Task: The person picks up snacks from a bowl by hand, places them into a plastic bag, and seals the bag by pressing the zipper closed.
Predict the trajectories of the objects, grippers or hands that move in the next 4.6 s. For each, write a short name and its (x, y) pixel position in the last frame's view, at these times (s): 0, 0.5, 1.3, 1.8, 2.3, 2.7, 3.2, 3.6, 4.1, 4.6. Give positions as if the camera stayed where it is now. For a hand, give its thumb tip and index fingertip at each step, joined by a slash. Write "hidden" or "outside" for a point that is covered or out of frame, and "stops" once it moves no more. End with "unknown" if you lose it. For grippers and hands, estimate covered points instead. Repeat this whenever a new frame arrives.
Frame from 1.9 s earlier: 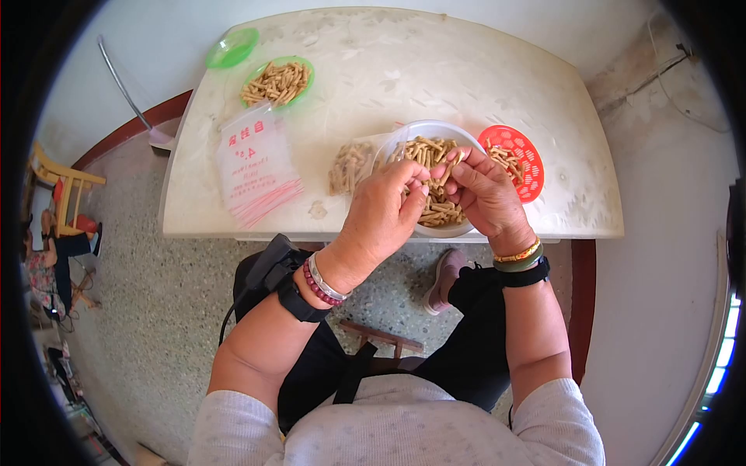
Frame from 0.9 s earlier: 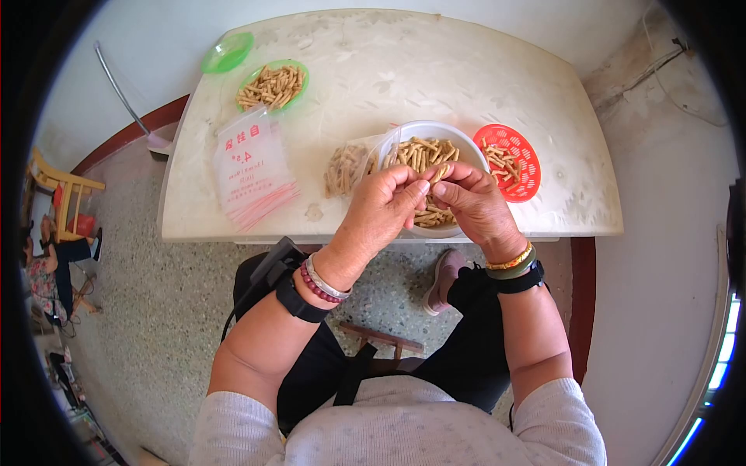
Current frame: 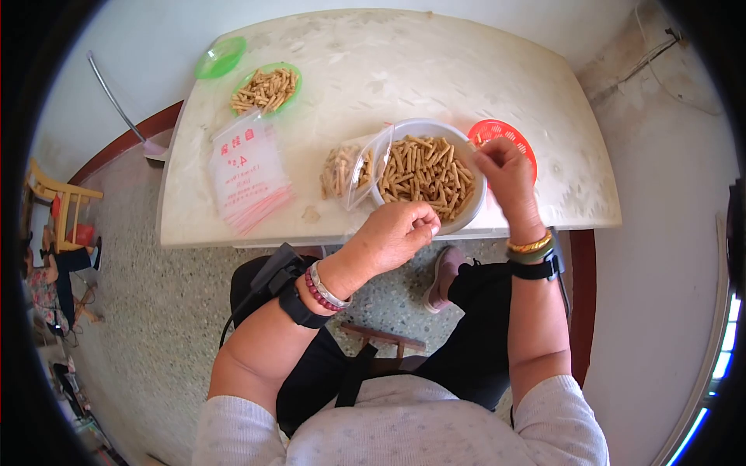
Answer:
tan snack stick: hidden hidden (449, 163) (422, 175) (414, 163) (431, 156) (507, 132) (453, 151) (520, 146) hidden
left hand: (433, 227)/(434, 227) (431, 244)/(427, 240) (418, 196)/(420, 192) (407, 178)/(410, 172) (398, 171)/(407, 169) (413, 191)/(424, 197) (417, 200)/(425, 203) (416, 203)/(423, 205) (416, 206)/(422, 207) (425, 241)/(425, 240)
right hand: (475, 153)/(479, 155) (491, 158)/(490, 149) (464, 166)/(460, 159) (436, 184)/(433, 163) (417, 186)/(414, 165) (421, 166)/(427, 166) (515, 139)/(510, 139) (463, 159)/(468, 150) (528, 148)/(532, 142) (468, 172)/(466, 166)

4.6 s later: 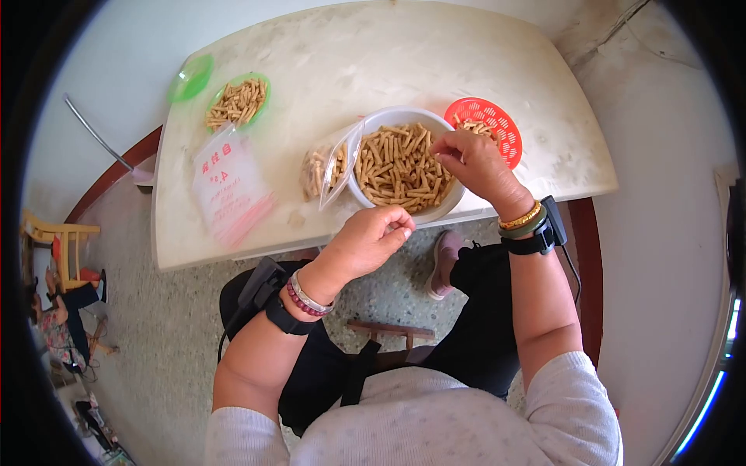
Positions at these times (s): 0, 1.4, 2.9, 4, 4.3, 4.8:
tan snack stick: hidden hidden hidden (397, 172) (394, 176) (343, 150)
left hand: (409, 232)/(409, 231) (405, 241)/(403, 232) (404, 237)/(401, 230) (380, 179)/(392, 197) (389, 188)/(397, 208) (327, 171)/(313, 161)
right hand: (446, 155)/(443, 149) (373, 172)/(364, 162) (384, 188)/(383, 182) (407, 181)/(401, 159) (404, 173)/(405, 164) (360, 148)/(362, 139)

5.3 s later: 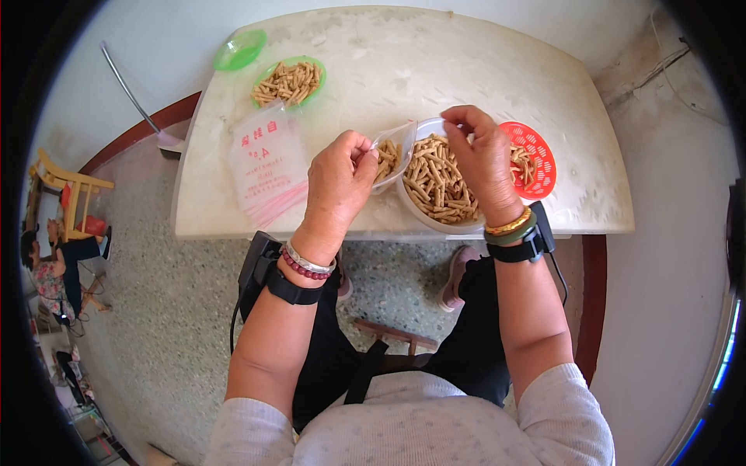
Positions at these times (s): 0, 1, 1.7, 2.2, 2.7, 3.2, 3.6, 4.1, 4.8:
clear zip bag of snack sticks: (382, 161) (372, 155) (372, 155) (381, 161) (382, 159) (390, 161) (389, 160) (366, 151) (366, 151)
tan snack stick: hidden hidden hidden hidden hidden hidden hidden (447, 160) (429, 151)
left hand: (372, 152)/(366, 153) (413, 171)/(416, 162) (426, 167)/(431, 158) (383, 166)/(374, 141) (369, 148)/(365, 142) (378, 150)/(375, 130) (377, 151)/(373, 131) (418, 164)/(419, 149) (414, 147)/(419, 138)
right hand: (449, 129)/(448, 118) (457, 164)/(458, 167) (459, 182)/(457, 169) (450, 158)/(453, 153) (417, 139)/(416, 125) (452, 156)/(450, 151) (441, 157)/(439, 150) (455, 171)/(457, 165) (476, 172)/(478, 167)

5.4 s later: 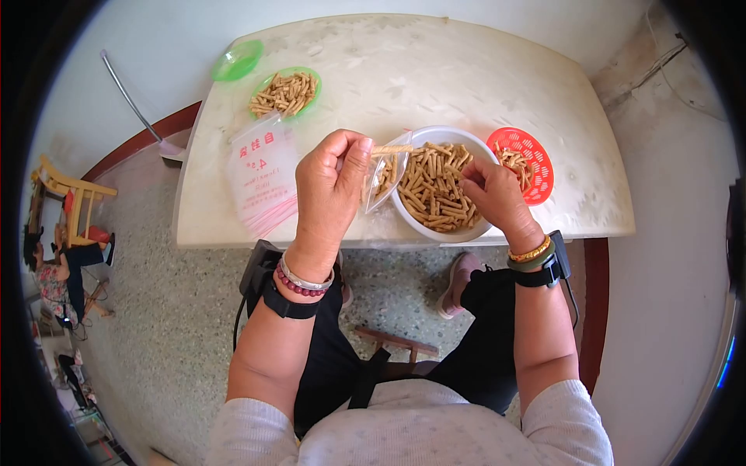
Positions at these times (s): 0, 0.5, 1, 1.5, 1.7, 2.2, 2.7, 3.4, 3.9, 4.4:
clear zip bag of snack sticks: (379, 176) (386, 167) (364, 158) (364, 158) (364, 158) (375, 169) (380, 170) (390, 164) (368, 167) (368, 167)
tan snack stick: hidden hidden (443, 168) (427, 178) (428, 177) (402, 169) hidden hidden hidden hidden
tan snack stick: hidden hidden hidden hidden hidden hidden hidden hidden (450, 174) (433, 182)
left hand: (371, 145)/(371, 151) (379, 162)/(371, 160) (397, 158)/(388, 148) (406, 165)/(402, 167) (408, 169)/(401, 169) (366, 167)/(357, 164) (368, 170)/(363, 168) (382, 156)/(381, 155) (434, 186)/(427, 178) (425, 186)/(416, 179)
right hand: (464, 182)/(467, 178) (463, 182)/(466, 179) (455, 180)/(461, 172) (438, 189)/(443, 172) (439, 185)/(444, 173) (420, 170)/(423, 161) (449, 155)/(449, 149) (417, 198)/(419, 196) (468, 161)/(459, 154) (451, 172)/(442, 160)

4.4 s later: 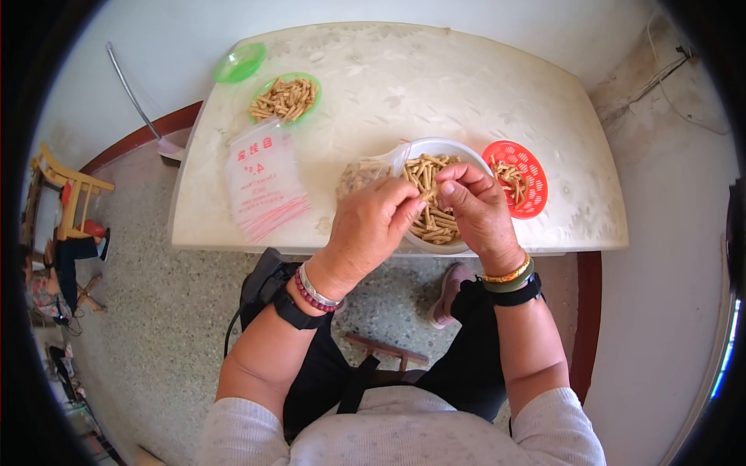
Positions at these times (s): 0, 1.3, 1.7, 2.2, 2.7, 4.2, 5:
left hand: (419, 198)/(411, 192) (355, 168)/(351, 167) (360, 171)/(355, 170) (394, 195)/(398, 183) (456, 197)/(466, 180) (463, 200)/(465, 190) (458, 192)/(458, 185)
right hand: (445, 185)/(437, 174) (443, 154)/(439, 144) (480, 173)/(479, 166) (497, 188)/(499, 185) (496, 214)/(500, 204) (480, 199)/(481, 193) (479, 197)/(477, 194)

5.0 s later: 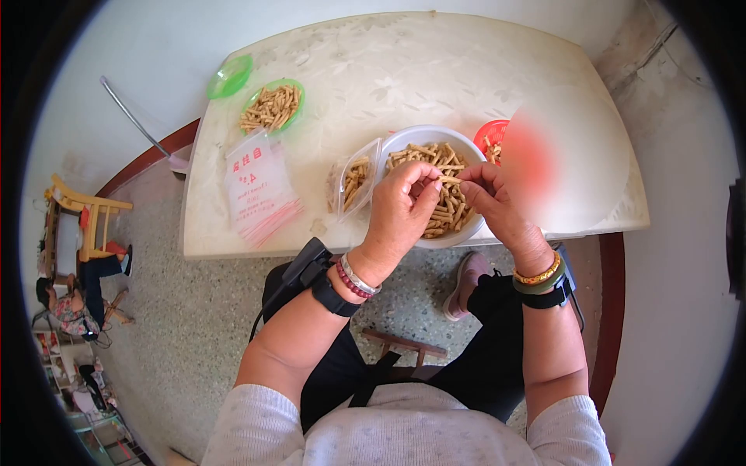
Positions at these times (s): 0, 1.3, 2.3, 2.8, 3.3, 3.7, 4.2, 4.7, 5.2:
clear zip bag of snack sticks: (354, 181) (354, 181) (354, 181) (325, 165) (329, 171) (381, 155) (434, 163) (433, 172) (428, 170)
tan snack stick: (450, 179) (437, 160) hidden hidden hidden hidden hidden hidden hidden
left hand: (437, 182)/(436, 175) (424, 223)/(412, 171) (320, 203)/(286, 156) (310, 153)/(315, 141) (265, 134)/(311, 122) (371, 179)/(365, 114) (435, 170)/(434, 129) (433, 168)/(436, 142) (425, 155)/(428, 130)
right hand: (462, 186)/(461, 182) (441, 162)/(442, 154) (380, 173)/(375, 158) (376, 159)/(372, 143) (339, 209)/(356, 143) (388, 198)/(394, 151) (438, 197)/(451, 155) (441, 169)/(446, 147) (444, 160)/(446, 142)

